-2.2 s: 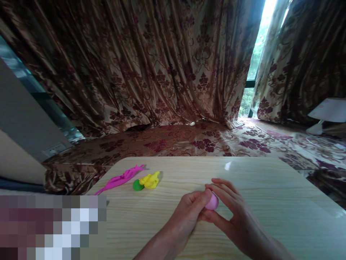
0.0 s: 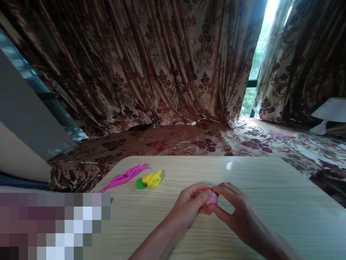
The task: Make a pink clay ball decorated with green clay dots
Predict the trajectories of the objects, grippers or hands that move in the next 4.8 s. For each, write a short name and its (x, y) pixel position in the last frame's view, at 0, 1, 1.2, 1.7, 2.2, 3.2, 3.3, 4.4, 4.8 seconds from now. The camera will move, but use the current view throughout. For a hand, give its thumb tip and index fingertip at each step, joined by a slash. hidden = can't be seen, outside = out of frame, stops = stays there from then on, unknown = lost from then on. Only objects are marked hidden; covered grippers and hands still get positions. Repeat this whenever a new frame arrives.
left hand: (211, 190)/(216, 196) (215, 195)/(220, 198) (211, 189)/(215, 196) (217, 197)/(220, 199) (216, 196)/(220, 195) (218, 196)/(225, 192) (218, 196)/(227, 194) (217, 200)/(223, 203) (218, 198)/(222, 208)
right hand: (213, 206)/(210, 195) (215, 205)/(213, 205) (214, 208)/(210, 197) (213, 207)/(208, 195) (214, 208)/(207, 192) (217, 205)/(210, 187) (215, 206)/(209, 188) (214, 210)/(212, 211) (213, 199)/(212, 205)

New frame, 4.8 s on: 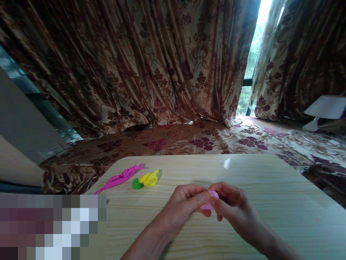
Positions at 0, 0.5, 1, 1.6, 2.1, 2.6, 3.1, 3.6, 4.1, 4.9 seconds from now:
larger light pink clay piece: (210, 200) (208, 197) (207, 203) (211, 195) (204, 200) (211, 198) (207, 197) (203, 184) (205, 193) (204, 191)
left hand: (213, 195)/(217, 204) (205, 191)/(213, 199) (209, 195)/(215, 202) (211, 199)/(219, 196) (206, 191)/(209, 204) (211, 201)/(216, 205) (206, 193)/(210, 206) (206, 193)/(207, 191) (204, 202)/(206, 197) (206, 200)/(208, 194)
right hand: (208, 196)/(207, 202) (212, 199)/(206, 190) (209, 214)/(205, 204) (212, 198)/(217, 209) (212, 204)/(203, 197) (213, 196)/(219, 209) (214, 198)/(208, 201) (216, 189)/(211, 181) (209, 200)/(209, 203) (214, 195)/(208, 181)

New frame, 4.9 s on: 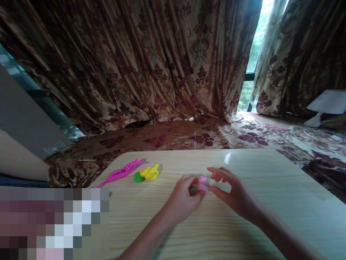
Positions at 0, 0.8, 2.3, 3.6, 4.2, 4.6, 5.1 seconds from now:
larger light pink clay piece: (203, 183) (204, 195) hidden hidden hidden hidden hidden
left hand: (205, 192)/(207, 187) (207, 196)/(204, 209) (202, 171)/(207, 168) (197, 189)/(198, 176) stops
right hand: (212, 188)/(207, 174) (214, 191)/(215, 202) (205, 184)/(202, 165) (237, 205)/(230, 187) (243, 249)/(228, 216) (240, 229)/(228, 202) (239, 251)/(226, 217)

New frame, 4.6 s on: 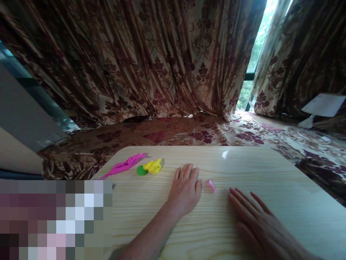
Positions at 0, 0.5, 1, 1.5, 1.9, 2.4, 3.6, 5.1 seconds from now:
right hand: (240, 217)/(229, 193) (239, 236)/(228, 206) (240, 237)/(225, 209) (239, 239)/(226, 206) (235, 209)/(225, 186) (237, 228)/(223, 201) (231, 185)/(225, 170) (225, 167)/(217, 163)

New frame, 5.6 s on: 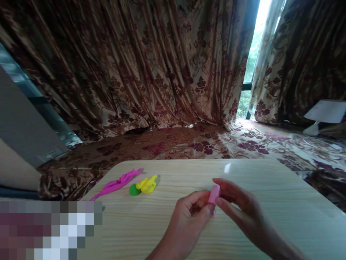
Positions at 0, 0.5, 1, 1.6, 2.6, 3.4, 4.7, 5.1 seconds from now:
larger light pink clay piece: (214, 194) (218, 195) (217, 196) (211, 221) (210, 223) (211, 224) (208, 224) (209, 227)
left hand: (215, 206)/(219, 197) (213, 204)/(219, 198) (208, 200)/(215, 197) (207, 218)/(213, 225) (210, 220)/(216, 232) (211, 225)/(211, 236) (212, 229)/(211, 227) (210, 231)/(211, 226)
right hand: (217, 199)/(212, 185) (221, 194)/(219, 190) (218, 202)/(215, 194) (214, 224)/(213, 230) (214, 226)/(211, 229) (212, 225)/(213, 234) (212, 223)/(210, 231) (213, 218)/(212, 228)

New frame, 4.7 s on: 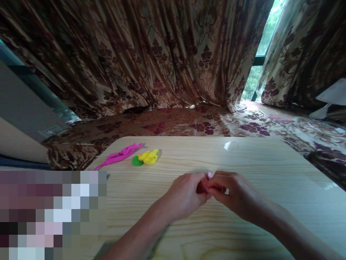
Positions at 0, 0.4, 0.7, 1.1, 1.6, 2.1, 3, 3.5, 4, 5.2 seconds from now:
larger light pink clay piece: (207, 189) (208, 191) (210, 192) (210, 193) (215, 179) (218, 179) (217, 179) (216, 177) (217, 178) (216, 174)
left hand: (210, 194)/(210, 192) (209, 195)/(210, 191) (209, 195)/(209, 196) (211, 195)/(206, 199) (215, 189)/(218, 189) (213, 179)/(218, 187) (211, 173)/(215, 172) (213, 179)/(212, 172) (212, 173)/(213, 172) (214, 176)/(213, 170)
right hand: (211, 189)/(209, 195) (213, 184)/(211, 192) (215, 192)/(215, 195) (215, 192)/(213, 196) (218, 184)/(212, 180) (220, 183)/(211, 179) (219, 181)/(212, 178) (218, 183)/(211, 177) (219, 182)/(212, 178) (220, 180)/(215, 171)

